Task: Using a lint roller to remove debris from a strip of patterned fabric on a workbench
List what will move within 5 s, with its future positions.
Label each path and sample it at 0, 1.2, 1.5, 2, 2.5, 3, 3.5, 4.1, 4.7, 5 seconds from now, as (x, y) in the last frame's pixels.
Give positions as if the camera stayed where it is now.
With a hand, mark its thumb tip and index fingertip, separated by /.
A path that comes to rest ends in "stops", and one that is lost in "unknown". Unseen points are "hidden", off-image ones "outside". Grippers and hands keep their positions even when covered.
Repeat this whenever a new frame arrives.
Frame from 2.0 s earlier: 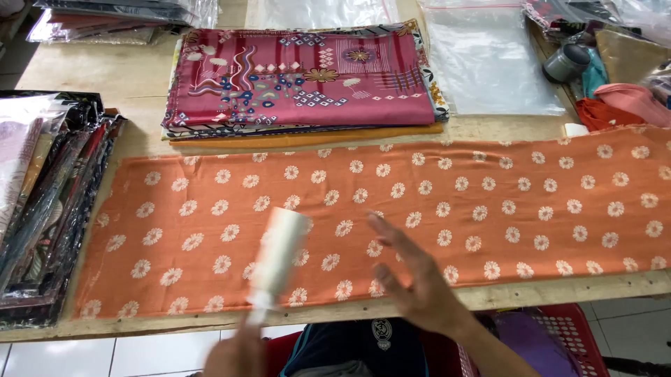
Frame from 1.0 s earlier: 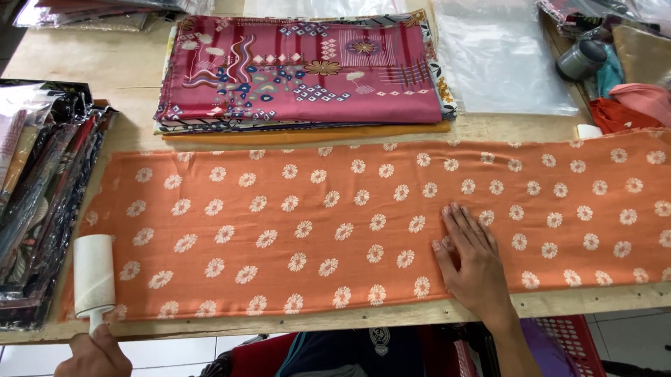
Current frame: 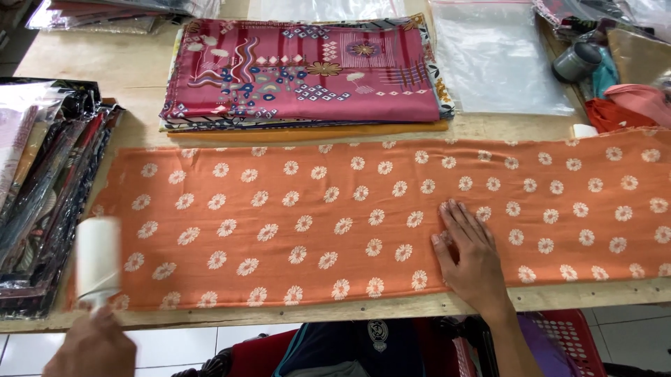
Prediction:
white lint roller: (99, 258) (113, 189) (309, 202) (185, 166) (199, 163) (270, 180) (109, 169) (294, 187) (123, 162) (275, 193)
left hand: (99, 308)/(105, 326) (118, 239)/(105, 256) (286, 249)/(278, 253) (181, 208)/(171, 221) (193, 216)/(189, 229) (258, 223)/(248, 231) (114, 204)/(110, 231) (276, 227)/(264, 237) (128, 195)/(120, 226) (258, 240)/(248, 247)
right hand: (434, 240)/(442, 205) (438, 240)/(444, 208) (439, 240)/(445, 208) (439, 240)/(444, 208) (440, 240)/(445, 208) (445, 227)/(445, 204) (430, 175)/(437, 139) stops

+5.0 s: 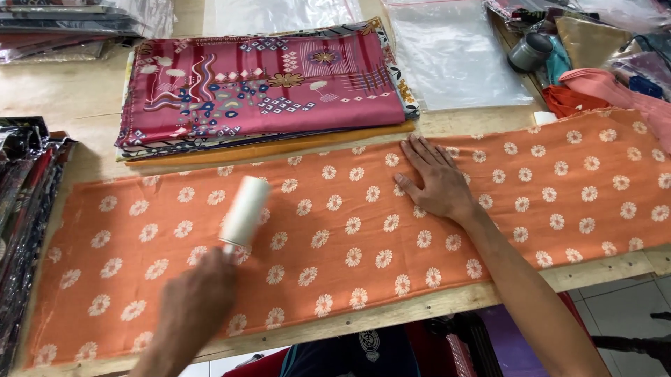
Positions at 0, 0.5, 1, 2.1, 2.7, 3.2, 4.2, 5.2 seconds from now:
white lint roller: (244, 212) (108, 198) (212, 210) (248, 214) (312, 220) (154, 193) (128, 189) (156, 183)
left hand: (230, 263)/(221, 272) (113, 239)/(101, 267) (204, 275)/(194, 280) (235, 279)/(231, 280) (296, 260)/(286, 280) (155, 240)/(147, 254) (131, 226)/(115, 253) (154, 223)/(146, 245)
right hand: (397, 176)/(403, 140) (397, 176)/(403, 139) (396, 177)/(403, 140) (331, 212)/(329, 160) (370, 225)/(353, 189) (419, 158)/(428, 124) (419, 159)/(432, 123) (449, 246)/(419, 180)

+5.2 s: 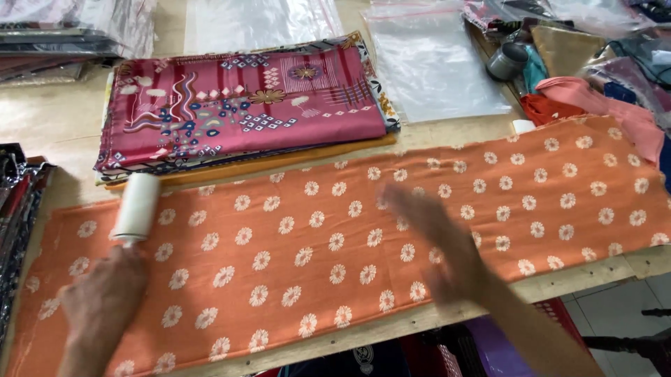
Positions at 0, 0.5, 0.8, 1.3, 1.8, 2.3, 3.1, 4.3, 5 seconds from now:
white lint roller: (136, 206) (99, 205) (198, 224) (55, 232) (202, 217) (38, 233) (63, 224) (33, 257) (102, 254)
left hand: (134, 247)/(127, 269) (103, 252)/(100, 278) (186, 269)/(177, 289) (54, 266)/(52, 297) (197, 260)/(185, 283) (42, 264)/(42, 298) (75, 261)/(57, 292) (40, 289)/(33, 313) (99, 299)/(89, 335)

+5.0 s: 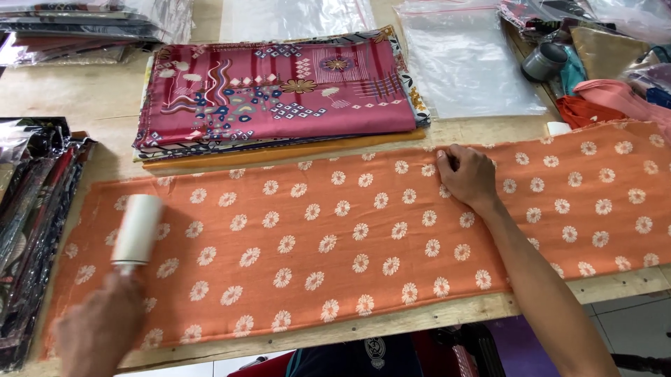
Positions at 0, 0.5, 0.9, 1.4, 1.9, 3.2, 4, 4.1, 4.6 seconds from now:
white lint roller: (137, 229) (140, 236) (149, 255) (98, 252) (91, 278) (135, 290) (99, 293) (69, 297) (107, 284)
left hand: (133, 272)/(121, 305) (137, 292)/(124, 315) (145, 303)/(128, 325) (102, 300)/(93, 333) (92, 325)/(74, 364) (129, 341)/(124, 359) (102, 336)/(92, 367) (73, 339)/(62, 371) (100, 325)/(94, 360)

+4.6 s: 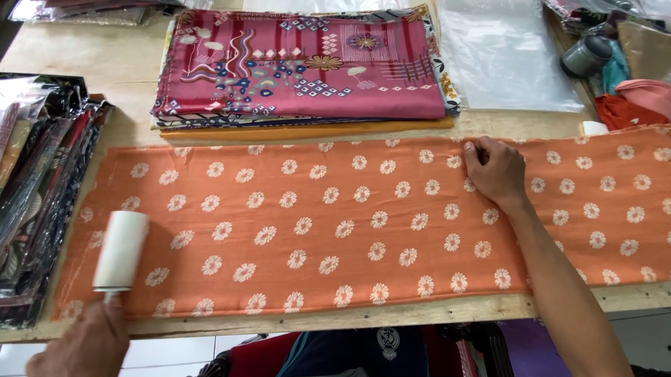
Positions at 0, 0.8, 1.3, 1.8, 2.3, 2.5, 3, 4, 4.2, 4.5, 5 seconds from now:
white lint roller: (121, 251) (164, 193) (221, 179) (123, 173) (254, 185) (238, 182) (130, 161) (167, 160) (234, 184) (119, 166) (254, 190)
left hand: (113, 291)/(105, 325) (159, 235)/(148, 262) (217, 232)/(201, 248) (127, 220)/(110, 237) (239, 228)/(224, 251) (229, 224)/(211, 245) (128, 215)/(128, 219) (159, 206)/(157, 224) (221, 224)/(204, 246) (120, 199)/(112, 232) (242, 228)/(229, 251)

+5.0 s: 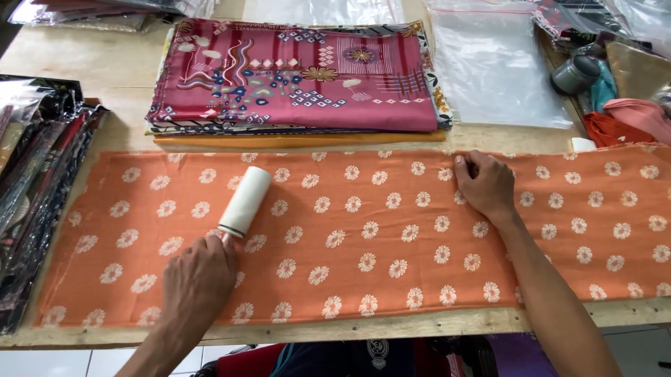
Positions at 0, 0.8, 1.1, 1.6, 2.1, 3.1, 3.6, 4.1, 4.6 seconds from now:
white lint roller: (245, 201) (226, 201) (156, 190) (222, 200) (85, 183) (181, 225) (98, 213) (82, 220) (202, 252)
left hand: (231, 239)/(218, 262) (221, 247)/(203, 269) (149, 239)/(140, 262) (207, 246)/(191, 264) (82, 216)/(80, 249) (166, 271)/(154, 291) (92, 250)/(85, 292) (76, 252)/(70, 298) (187, 298)/(164, 312)

